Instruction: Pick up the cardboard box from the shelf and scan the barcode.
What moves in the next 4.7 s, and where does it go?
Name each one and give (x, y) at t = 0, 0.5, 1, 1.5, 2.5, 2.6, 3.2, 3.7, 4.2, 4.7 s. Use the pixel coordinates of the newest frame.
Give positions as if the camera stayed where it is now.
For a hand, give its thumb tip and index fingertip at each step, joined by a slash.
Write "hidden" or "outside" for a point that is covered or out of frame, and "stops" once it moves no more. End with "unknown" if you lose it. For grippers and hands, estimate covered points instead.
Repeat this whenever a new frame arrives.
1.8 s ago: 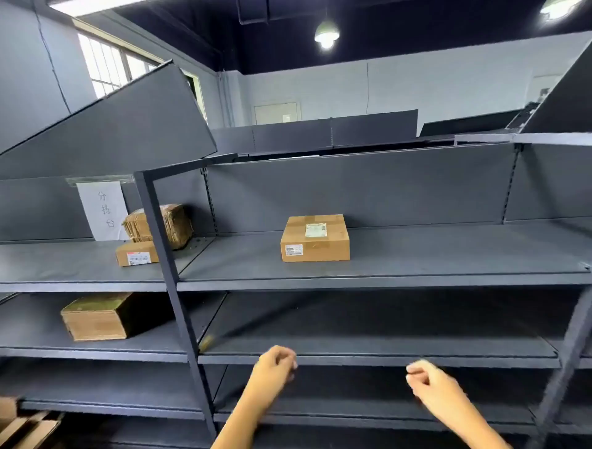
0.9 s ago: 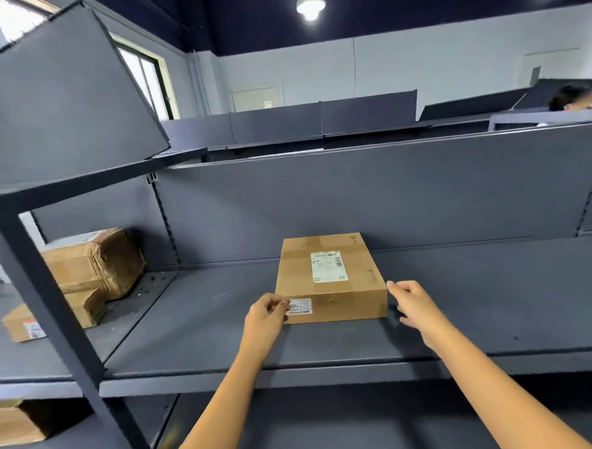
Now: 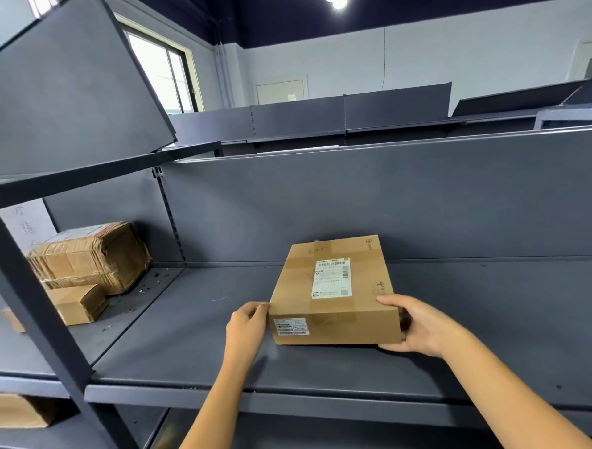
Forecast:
large flat cardboard box: (335, 291) (339, 241) (250, 257) outside hidden hidden hidden hidden hidden hidden
left hand: (262, 306)/(274, 305) (250, 324)/(263, 321) (157, 386)/(175, 378) unknown
right hand: (375, 300)/(374, 302) (392, 307)/(392, 277) (319, 312)/(305, 284) outside unknown

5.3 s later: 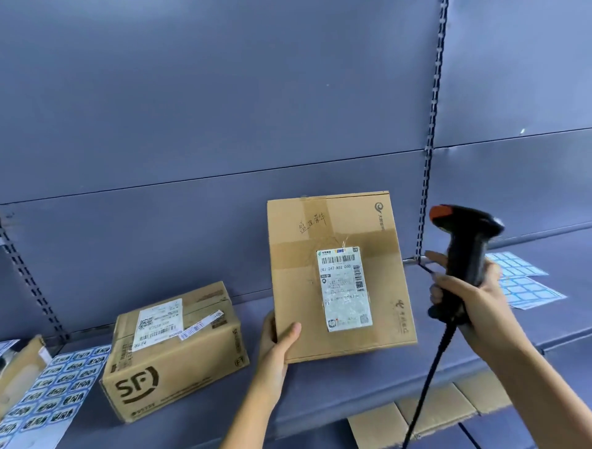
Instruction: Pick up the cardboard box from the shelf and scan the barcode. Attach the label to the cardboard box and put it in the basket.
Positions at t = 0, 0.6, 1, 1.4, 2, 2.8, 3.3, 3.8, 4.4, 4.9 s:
large flat cardboard box: (339, 276) (339, 277) (337, 278) (339, 278) (319, 291) (335, 298) (332, 313) (330, 326) stops
black and orange barcode scanner: (465, 255) (369, 307) (374, 302) (417, 289) (402, 301) (371, 293) (371, 293) (371, 293) hidden hidden
left hand: (308, 326)/(295, 311) (309, 327)/(295, 304) (308, 328)/(295, 305) (308, 329)/(294, 308) (282, 346)/(287, 332) (243, 358)/(256, 373) (52, 439)/(46, 423) outside outside outside
right hand: (429, 277)/(444, 257) (352, 325)/(365, 331) (356, 320)/(367, 324) (396, 292)/(398, 292) (391, 299)/(407, 319) (362, 286)/(354, 286) unknown

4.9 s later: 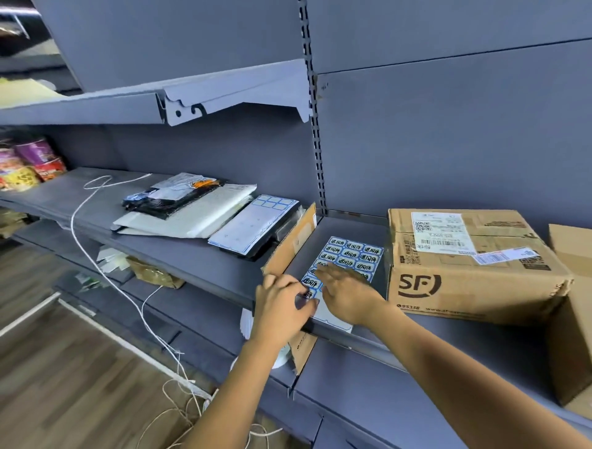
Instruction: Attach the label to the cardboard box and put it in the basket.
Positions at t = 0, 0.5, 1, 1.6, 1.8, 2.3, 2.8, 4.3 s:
small blue-bordered sticker label: (306, 293) (306, 293) (306, 293) (304, 294) (305, 294) (300, 290) (298, 286) outside
left hand: (316, 296)/(307, 288) (313, 292)/(307, 289) (316, 298)/(309, 283) (314, 298)/(308, 291) (313, 297)/(308, 292) (301, 292)/(300, 300) (288, 291)/(293, 295) outside
right hand: (322, 284)/(313, 265) (321, 280)/(305, 269) (314, 293)/(306, 267) (318, 290)/(306, 270) (318, 291)/(306, 269) (322, 290)/(305, 270) (320, 284)/(306, 266) outside

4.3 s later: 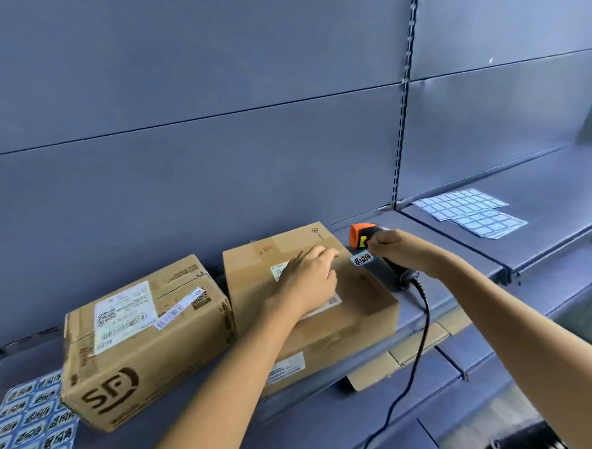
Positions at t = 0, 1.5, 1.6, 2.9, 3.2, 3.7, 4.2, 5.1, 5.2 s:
large flat cardboard box: (305, 305) (297, 306) (297, 305) outside outside outside outside outside outside
small blue-bordered sticker label: (362, 258) (361, 264) (361, 263) hidden hidden hidden hidden outside outside
left hand: (331, 264)/(338, 247) (351, 278)/(356, 255) (351, 276)/(355, 253) outside outside outside outside outside outside
right hand: (371, 246)/(376, 255) (358, 296)/(360, 293) (359, 298)/(360, 292) unknown

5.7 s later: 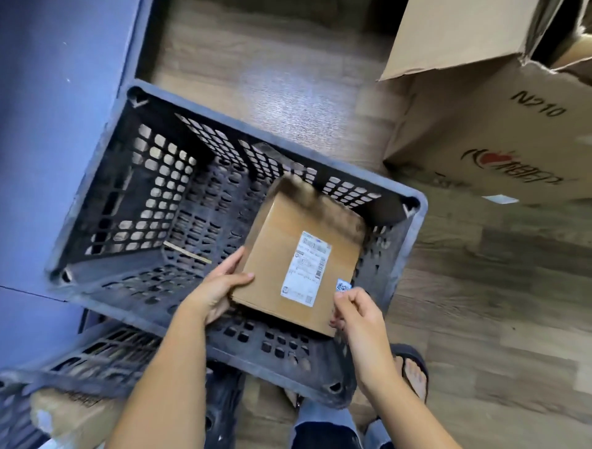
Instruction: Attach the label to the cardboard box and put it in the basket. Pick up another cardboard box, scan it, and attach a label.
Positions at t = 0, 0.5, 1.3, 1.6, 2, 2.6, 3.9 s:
small blue-bordered sticker label: (343, 286) (327, 287) hidden hidden hidden hidden hidden
left hand: (250, 279)/(246, 250) (274, 273)/(279, 262) unknown

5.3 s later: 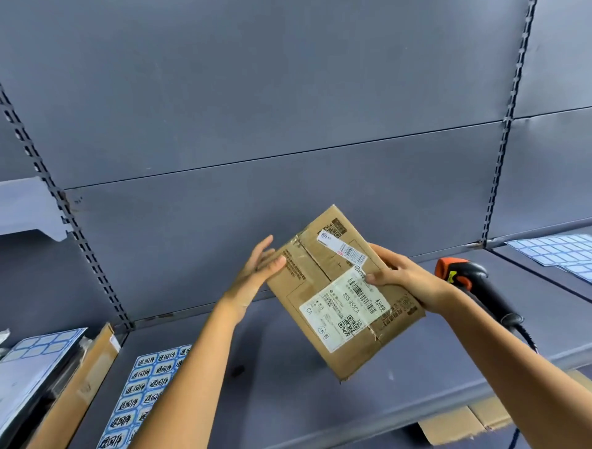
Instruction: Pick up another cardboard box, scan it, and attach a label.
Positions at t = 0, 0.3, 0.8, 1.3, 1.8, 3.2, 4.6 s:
black and orange barcode scanner: (479, 288) (479, 288) (463, 287) (397, 289) (384, 295) (432, 280) hidden
small SF cardboard box: (342, 292) (336, 290) (319, 280) (325, 275) (325, 275) (330, 281) (263, 325)
left hand: (290, 256)/(277, 235) (279, 265)/(274, 249) (282, 297)/(267, 282) (298, 297)/(282, 276) (299, 295)/(283, 277) (292, 298)/(287, 284) (166, 427)/(165, 417)
right hand: (365, 278)/(348, 241) (403, 250)/(410, 233) (467, 301)/(474, 306) (380, 306)/(379, 291) (374, 309)/(384, 297) (365, 283)/(374, 254) (191, 413)/(178, 412)

